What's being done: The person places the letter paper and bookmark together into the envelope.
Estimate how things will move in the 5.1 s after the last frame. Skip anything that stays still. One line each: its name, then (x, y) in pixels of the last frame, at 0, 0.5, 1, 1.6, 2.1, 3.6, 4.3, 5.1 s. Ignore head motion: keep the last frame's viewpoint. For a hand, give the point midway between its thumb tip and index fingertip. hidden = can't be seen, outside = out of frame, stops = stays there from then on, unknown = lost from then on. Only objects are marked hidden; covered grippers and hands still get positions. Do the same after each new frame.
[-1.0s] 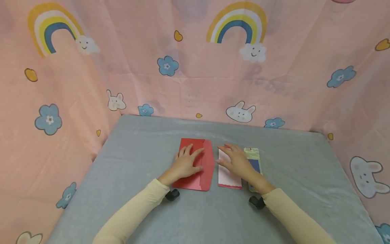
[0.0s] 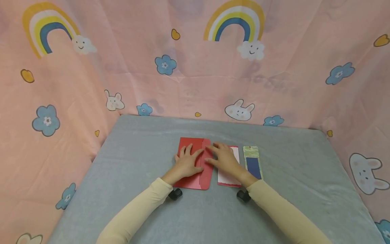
right hand: (211, 153) (209, 153) (209, 154) (209, 155) (209, 155) (225, 150) (240, 155) (239, 158)

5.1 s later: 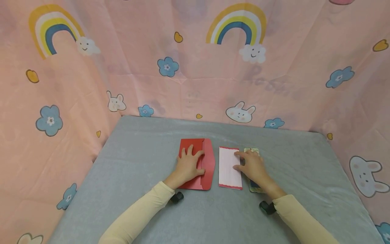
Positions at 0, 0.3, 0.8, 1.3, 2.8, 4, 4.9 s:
folded white letter paper with red edges: (230, 168) (230, 168) (231, 168) (230, 168) (231, 163) (224, 158) (218, 158)
right hand: (240, 160) (239, 160) (238, 159) (238, 160) (241, 155) (234, 150) (228, 149)

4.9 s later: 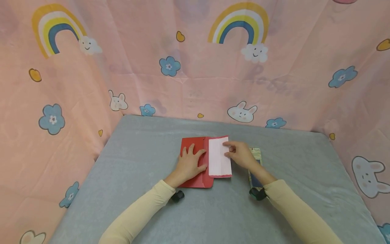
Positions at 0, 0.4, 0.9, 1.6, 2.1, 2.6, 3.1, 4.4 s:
folded white letter paper with red edges: (219, 157) (218, 157) (216, 158) (212, 158) (211, 158) stops
right hand: (229, 149) (228, 150) (226, 150) (223, 150) (221, 150) (219, 151) (217, 151) (221, 147)

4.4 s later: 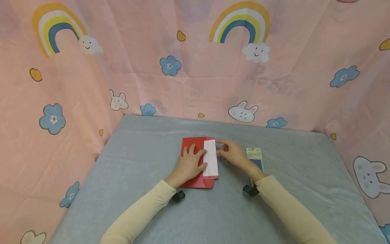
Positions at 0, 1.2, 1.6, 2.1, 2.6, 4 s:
right hand: (222, 147) (221, 153) (220, 153) (219, 153) (217, 153) (213, 151)

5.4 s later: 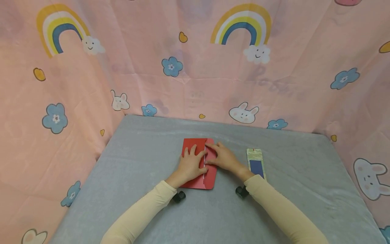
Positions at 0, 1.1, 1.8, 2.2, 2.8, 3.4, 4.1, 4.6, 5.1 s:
right hand: (211, 152) (215, 152) (236, 151) (251, 152) (258, 157) (258, 160) (258, 158) (257, 158) (254, 153)

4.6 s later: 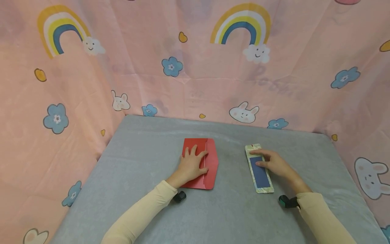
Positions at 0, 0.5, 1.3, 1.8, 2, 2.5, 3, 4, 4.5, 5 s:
green and blue bookmark: (259, 168) (255, 164) (242, 161) (235, 159) (232, 159) (227, 159) (223, 159) (215, 159) (213, 159) (212, 160)
right hand: (258, 158) (254, 153) (243, 151) (238, 151) (236, 151) (231, 152) (228, 153) (221, 153) (219, 153) (217, 154)

